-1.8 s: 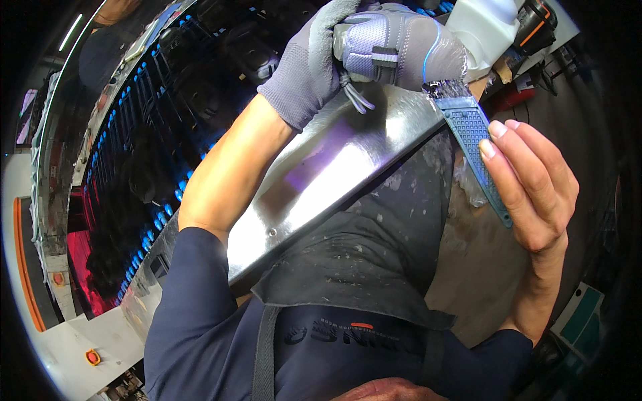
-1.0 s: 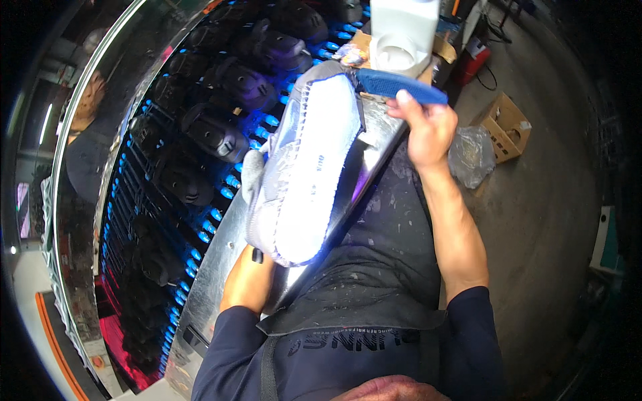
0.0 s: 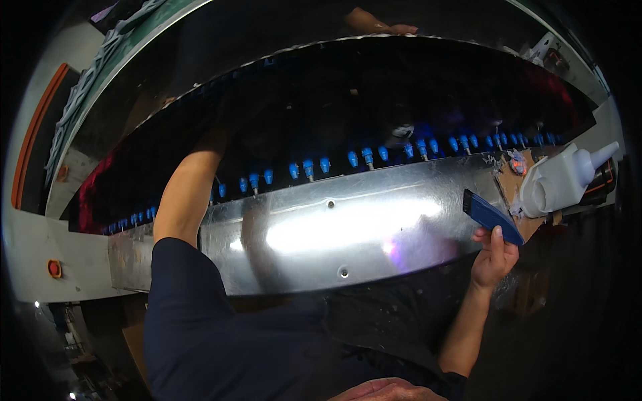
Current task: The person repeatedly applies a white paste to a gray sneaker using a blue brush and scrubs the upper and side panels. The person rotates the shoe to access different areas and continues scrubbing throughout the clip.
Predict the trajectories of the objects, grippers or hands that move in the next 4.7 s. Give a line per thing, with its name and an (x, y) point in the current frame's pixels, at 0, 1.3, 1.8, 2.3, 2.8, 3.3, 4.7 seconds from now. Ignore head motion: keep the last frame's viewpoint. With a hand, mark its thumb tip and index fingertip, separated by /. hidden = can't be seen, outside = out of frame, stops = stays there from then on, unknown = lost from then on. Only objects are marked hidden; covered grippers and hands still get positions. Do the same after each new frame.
blue-green brush: (491, 217) (534, 238) (543, 232) (549, 198) (551, 203) (513, 225) (499, 231)
gray sneaker: hidden (426, 213) (422, 190) (473, 198) (439, 211) (439, 204) (437, 203)
left hand: (251, 97)/(247, 100) (378, 223)/(409, 160) (429, 228)/(452, 175) (469, 231)/(494, 181) (410, 250)/(429, 196) (405, 244)/(432, 205) (394, 238)/(425, 207)
right hand: (499, 229)/(493, 220) (537, 249)/(532, 243) (546, 240)/(541, 235) (548, 200)/(550, 204) (556, 205)/(552, 210) (522, 232)/(515, 227) (497, 238)/(502, 231)

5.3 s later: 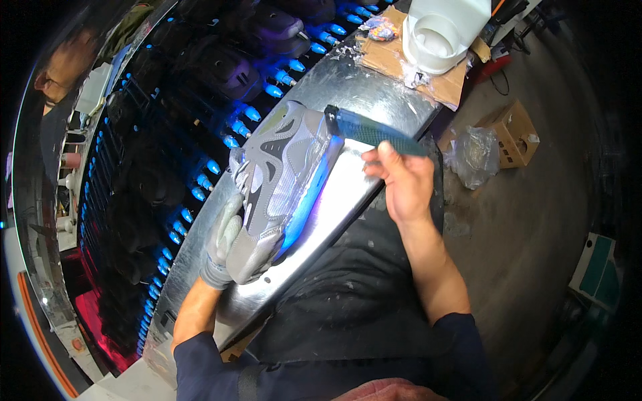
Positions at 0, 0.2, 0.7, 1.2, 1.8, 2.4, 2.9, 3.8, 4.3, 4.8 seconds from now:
blue-green brush: (373, 131) (384, 162) (391, 112) (383, 151) (375, 181) (397, 171) (394, 181) (423, 173) (446, 153) (438, 233)
gray sneaker: (284, 185) (281, 184) (285, 194) (283, 192) (304, 155) (316, 147) (319, 146) (333, 133) (344, 130) (361, 117)
left hand: (267, 246)/(251, 200) (254, 241)/(244, 199) (241, 249)/(234, 214) (241, 245)/(234, 210) (301, 205)/(313, 177) (286, 200)/(280, 160) (291, 201)/(284, 164) (333, 185)/(333, 122) (329, 185)/(352, 118) (356, 177)/(370, 94)
right hand: (383, 145)/(373, 144) (391, 172)/(386, 162) (399, 115)/(394, 116) (392, 162)/(390, 147) (398, 180)/(379, 181) (402, 183)/(399, 171) (404, 190)/(400, 170) (436, 189)/(429, 171) (457, 170)/(449, 156) (445, 248)/(457, 226)

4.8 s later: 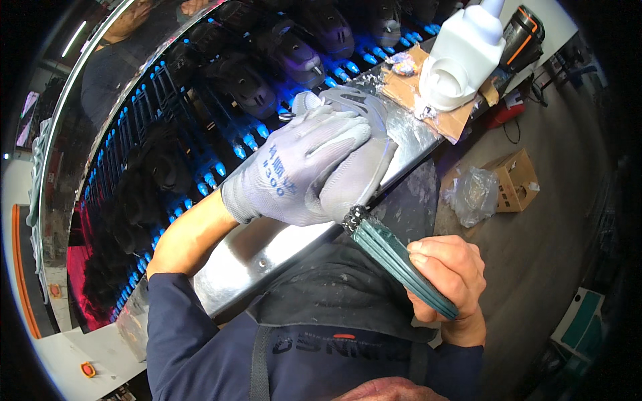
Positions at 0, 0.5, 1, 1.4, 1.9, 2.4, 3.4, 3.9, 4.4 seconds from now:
blue-green brush: (399, 261) (449, 230) (474, 208) (490, 140) (475, 130) (477, 87) (456, 116) (440, 121) (434, 151)
gray sneaker: (353, 148) (391, 142) (414, 135) (345, 79) (318, 116) (321, 143) (324, 161) (322, 168) (328, 168)
left hand: (341, 200)/(364, 130) (376, 173)/(405, 110) (382, 162)/(416, 114) (335, 118)/(332, 73) (278, 129)/(306, 92) (292, 150)/(313, 119) (286, 165)/(310, 137) (280, 176)/(302, 142) (285, 173)/(308, 139)
right hand: (405, 276)/(417, 257) (460, 241)/(468, 222) (490, 221)/(493, 198) (495, 152)/(491, 147) (482, 140)/(476, 136) (478, 91)/(479, 88) (470, 123)/(460, 119) (452, 127)/(444, 122) (437, 163)/(441, 145)

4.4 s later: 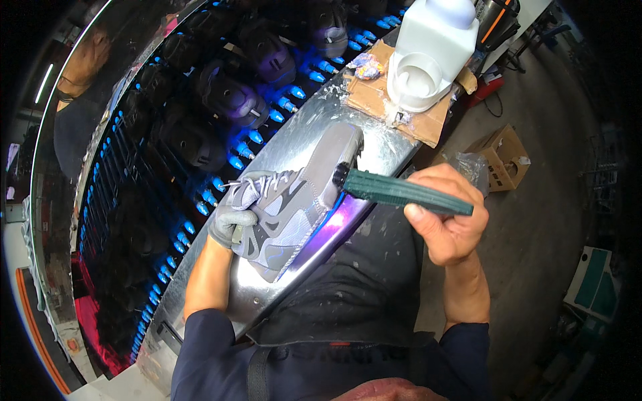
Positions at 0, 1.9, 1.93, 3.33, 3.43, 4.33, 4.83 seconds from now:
blue-green brush: (401, 191) (377, 206) (378, 204) (343, 251) (344, 250) (348, 260) (484, 97)
gray sneaker: (296, 206) (301, 194) (300, 194) (305, 193) (305, 191) (305, 189) (314, 169)
left hand: (252, 224)/(271, 175) (273, 204)/(293, 160) (272, 204)/(293, 160) (278, 196)/(294, 153) (276, 196)/(294, 153) (278, 191)/(296, 148) (269, 162)/(304, 137)
right hand: (407, 204)/(409, 184) (387, 219)/(388, 204) (386, 219)/(387, 203) (371, 258)/(353, 241) (373, 257)/(353, 240) (381, 265)/(360, 248) (481, 103)/(480, 100)

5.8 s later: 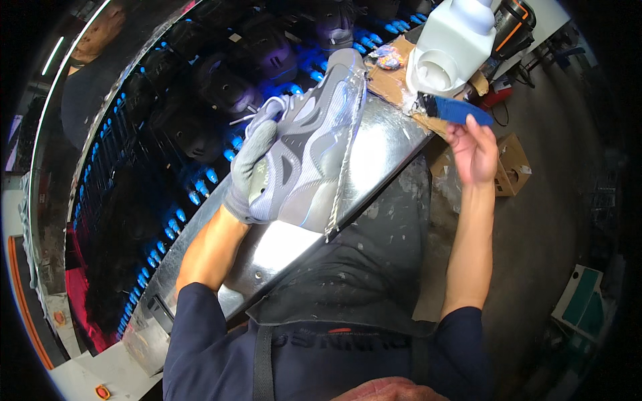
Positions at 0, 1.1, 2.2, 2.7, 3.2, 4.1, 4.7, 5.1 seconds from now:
blue-green brush: (454, 110) (421, 200) (438, 190) (450, 203) (456, 193) (422, 138) (359, 199) (360, 136)
gray sneaker: (313, 145) (331, 148) (330, 129) (345, 104) (369, 96) (322, 148) (274, 176) (164, 202)
left hand: (264, 126)/(287, 104) (296, 117)/(313, 95) (290, 91)/(309, 71) (317, 83)/(327, 53) (324, 33)/(372, 50) (303, 127)/(295, 107) (214, 158)/(242, 131) (121, 209)/(130, 189)
right hand: (468, 118)/(454, 113) (423, 209)/(426, 187) (441, 206)/(445, 184) (461, 208)/(469, 187) (473, 204)/(470, 188) (427, 151)/(417, 140) (373, 215)/(369, 193) (384, 142)/(365, 135)

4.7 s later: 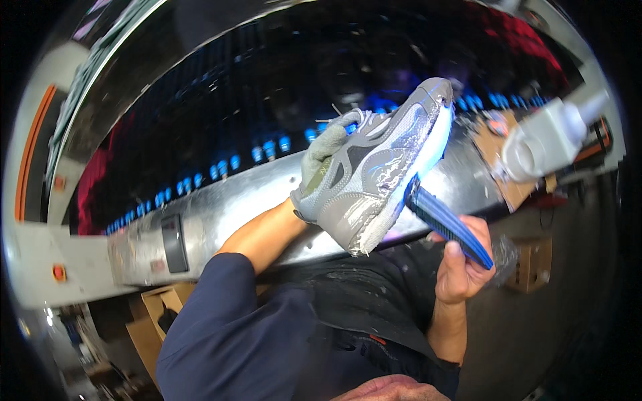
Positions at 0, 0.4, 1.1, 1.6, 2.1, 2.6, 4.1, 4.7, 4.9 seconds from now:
blue-green brush: (446, 223) (462, 172) (454, 165) (497, 193) (514, 189) (525, 199) (523, 183) (442, 215) (447, 211)
gray sneaker: (379, 167) (238, 139) hidden hidden hidden hidden hidden hidden hidden
gray sneaker: hidden hidden hidden hidden (388, 172) (387, 146) (391, 173) stops
left hand: (336, 121)/(368, 114) (191, 121)/(209, 108) (211, 92)/(207, 87) (342, 65)/(342, 54) (329, 193)/(359, 143) (396, 189)/(413, 124) (360, 202)/(370, 167) (354, 193)/(361, 162) (353, 190)/(360, 160)
right hand: (452, 241)/(455, 222) (480, 186)/(467, 174) (471, 177)/(460, 169) (508, 207)/(500, 195) (521, 201)/(514, 193) (530, 208)/(524, 201) (537, 193)/(530, 189) (442, 226)/(449, 213) (447, 221)/(455, 210)

